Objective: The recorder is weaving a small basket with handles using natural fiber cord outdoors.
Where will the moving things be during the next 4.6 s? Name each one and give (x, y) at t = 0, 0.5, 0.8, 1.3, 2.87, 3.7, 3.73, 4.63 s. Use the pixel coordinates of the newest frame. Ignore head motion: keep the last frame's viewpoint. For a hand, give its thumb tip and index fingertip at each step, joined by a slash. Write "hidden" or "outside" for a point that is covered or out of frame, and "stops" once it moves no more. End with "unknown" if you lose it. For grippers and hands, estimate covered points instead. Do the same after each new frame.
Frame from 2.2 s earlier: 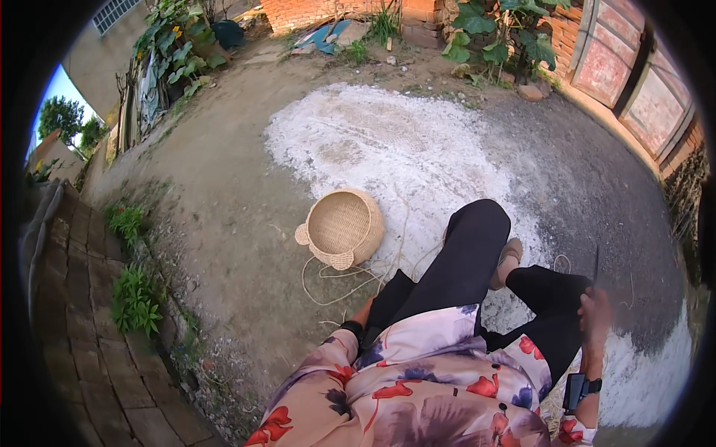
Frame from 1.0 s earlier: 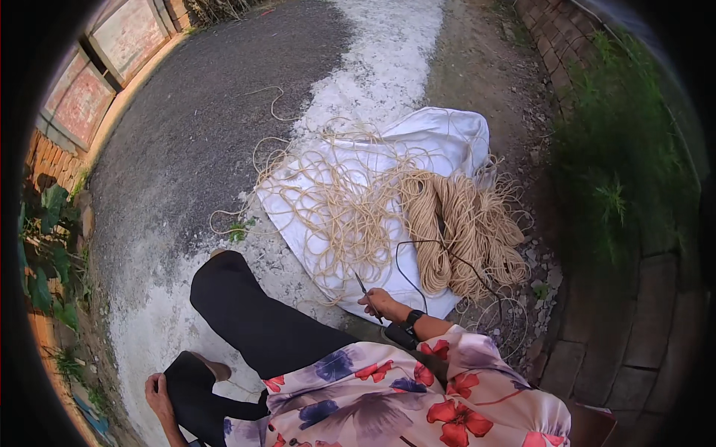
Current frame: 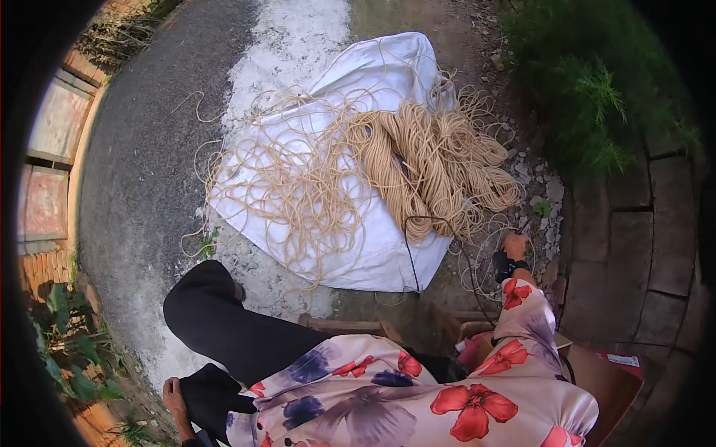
black metal scissors: (423, 190) (493, 199) (527, 205) (258, 94) (196, 405) (280, 276) (275, 278) (275, 278)
white wire basket frame: (492, 259) (493, 258) (524, 237) (106, 196) outside (232, 420) (230, 419) (209, 432)
left hand: (174, 379)/(176, 381) (178, 392)/(175, 390) (179, 386)/(178, 385) (187, 401)/(183, 398) outside outside outside outside
right hand: (503, 235)/(507, 236) (500, 230)/(500, 232) (522, 206)/(532, 204) (203, 162)/(207, 129) (201, 439)/(192, 434) (287, 292)/(286, 274) (283, 292)/(282, 275) (204, 413)/(199, 408)

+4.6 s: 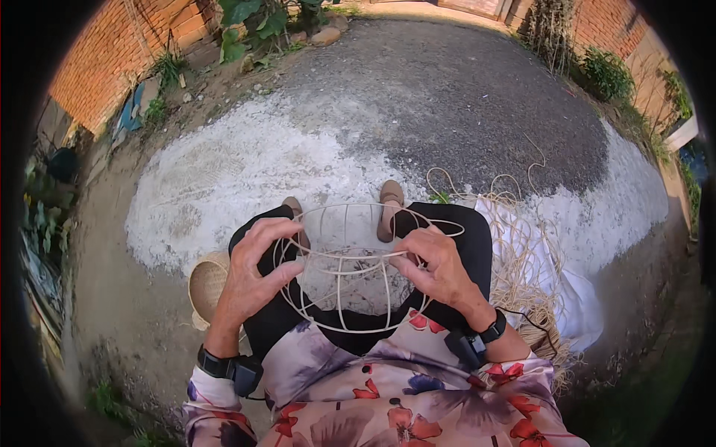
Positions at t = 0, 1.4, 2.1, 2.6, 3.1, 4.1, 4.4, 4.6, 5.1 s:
white wire basket frame: (356, 266) (385, 255) (388, 255) (388, 255) (388, 255) (381, 249) stops
long strand of beige fiber cord: hidden (321, 291) (281, 227) (319, 181) (296, 309) (296, 309) (296, 302) (291, 304) (205, 347)
left hand: (299, 269)/(294, 231) (292, 296)/(289, 288) (179, 283)/(177, 273) (191, 299)/(191, 289) (282, 345)/(284, 341) (302, 316)/(301, 314) (310, 317)/(307, 311) (299, 314)/(298, 314) (185, 331)/(184, 327)
right hand: (397, 266)/(401, 259) (413, 229)/(429, 234) (326, 193)/(338, 174) (201, 204)/(211, 185) (282, 238)/(275, 216) (293, 265)/(282, 234) (294, 267)/(283, 236) (293, 267)/(282, 237) (287, 263)/(267, 240)

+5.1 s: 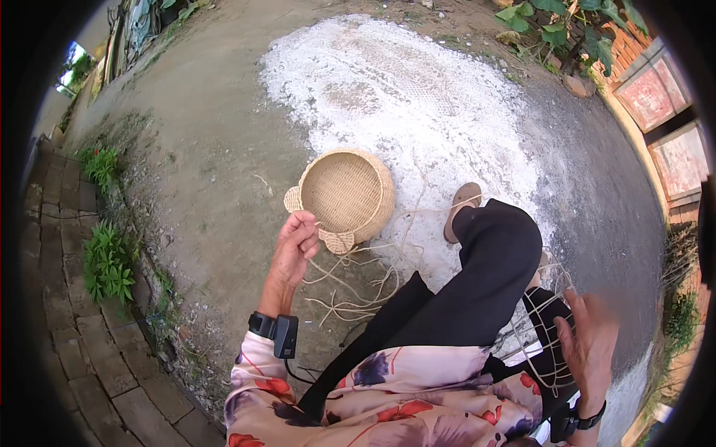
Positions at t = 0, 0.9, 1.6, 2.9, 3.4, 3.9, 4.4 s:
long strand of beige fiber cord: (330, 268) (520, 273) (517, 264) (646, 331) (650, 355) hidden (674, 285)
left hand: (313, 225)/(312, 218) (370, 233)/(372, 236) (376, 244)/(374, 239) (639, 327)/(623, 317) (646, 346)/(633, 340) (670, 352)/(670, 330) (668, 126)/(650, 134)
right hand: (566, 324)/(574, 295) (671, 322)/(654, 334) (684, 292)/(675, 298) (635, 385)/(643, 368) (648, 384)/(650, 367) unknown

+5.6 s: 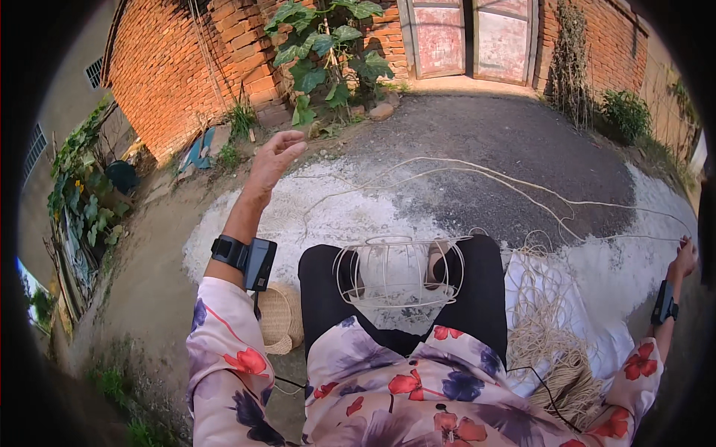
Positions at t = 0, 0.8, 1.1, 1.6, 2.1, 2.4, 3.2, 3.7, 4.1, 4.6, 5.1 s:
white wire basket frame: (397, 276) (415, 278) (431, 264) (436, 280) (432, 281) (421, 286) (423, 279) (418, 277) (419, 274) (416, 287) (417, 287)
long strand of beige fiber cord: (492, 175) (462, 248) (485, 241) (475, 250) (475, 257) (467, 264) (449, 252) (448, 254) (446, 283) (330, 271) (411, 236)
left hand: (302, 143)/(302, 139) (432, 249)/(431, 247) (399, 277)/(400, 266) (402, 314)/(402, 296) (393, 323)/(392, 309) (392, 284)/(395, 278) (418, 299)/(425, 290) (428, 295)/(433, 290) (430, 298)/(432, 294) (206, 235)/(205, 234) (234, 258)/(230, 245)
right hand: (690, 237)/(687, 238) (476, 267)/(473, 273) (485, 256)/(481, 260) (472, 272)/(469, 274) (458, 300)/(461, 300) (449, 302)/(449, 305) (446, 290)/(445, 293) (443, 287)/(443, 288) (446, 301)/(442, 291) (432, 298)/(440, 297) (455, 260)/(464, 282)

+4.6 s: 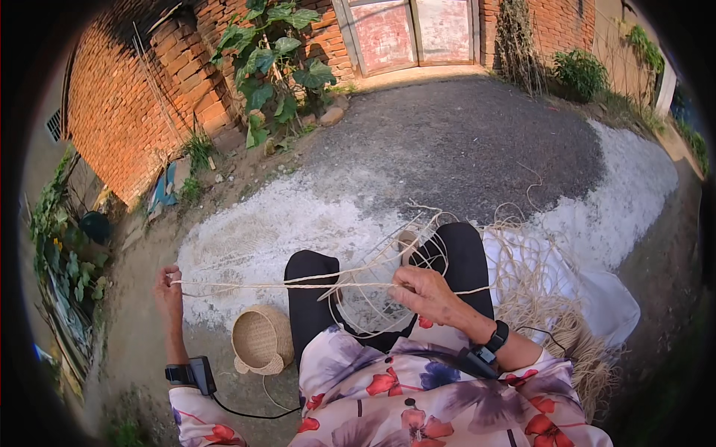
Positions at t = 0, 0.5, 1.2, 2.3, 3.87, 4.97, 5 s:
white wire basket frame: (380, 285) (378, 285) (397, 283) (351, 250) (202, 257) (396, 274) (395, 273)
long strand of beige fiber cord: (291, 285) (358, 237) (478, 219) (427, 220) (389, 209) (403, 209) (404, 208)
left hand: (176, 272)/(175, 271) (203, 289)/(198, 277) (405, 287)/(396, 287) (363, 257)/(353, 253) (157, 230)/(160, 240) (407, 299)/(397, 302) (407, 301)/(397, 303)
right hand: (393, 293)/(402, 291) (407, 252)/(422, 272) (539, 170)/(548, 181) (483, 213)/(486, 210) (616, 185)/(616, 192) (397, 166)/(397, 183) (399, 165)/(399, 182)

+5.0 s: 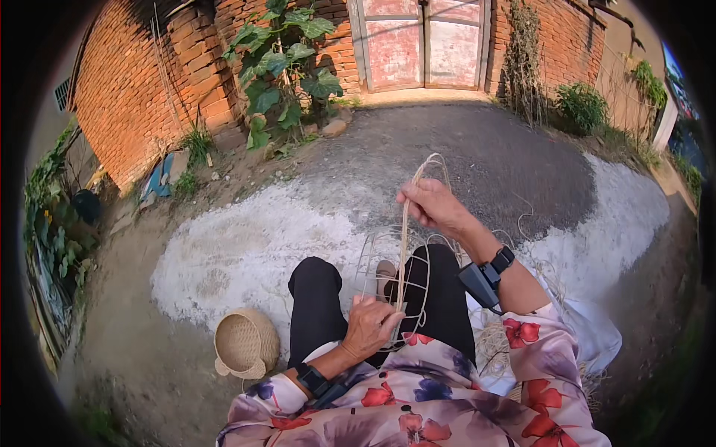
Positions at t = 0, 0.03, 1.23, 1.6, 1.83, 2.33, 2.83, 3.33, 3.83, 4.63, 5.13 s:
white wire basket frame: (392, 291) (391, 290) (369, 283) (374, 279) (372, 279) (373, 284) (371, 285) (370, 287) (370, 286) (356, 277) (370, 290)
long strand of beige fiber cord: (405, 229) (406, 229) (373, 255) (376, 242) (374, 236) (372, 242) (373, 254) (371, 266) (372, 264) (446, 251) (421, 281)
left hand: (400, 316)/(390, 317) (401, 317)/(391, 319) (357, 238)/(354, 236) (368, 243)/(367, 248) (360, 241)/(365, 249) (375, 242)/(368, 253) (372, 240)/(368, 240) (373, 240)/(371, 249) (373, 243)/(369, 247) (360, 243)/(355, 244) (373, 279)/(369, 280)
right hand: (405, 188)/(402, 204) (406, 187)/(404, 203) (359, 240)/(369, 244) (367, 211)/(372, 225) (362, 194)/(370, 210) (360, 201)/(373, 210) (363, 205)/(382, 209) (382, 265)/(382, 251) (384, 262)/(392, 260) (544, 267)/(546, 263) (504, 303)/(504, 295)

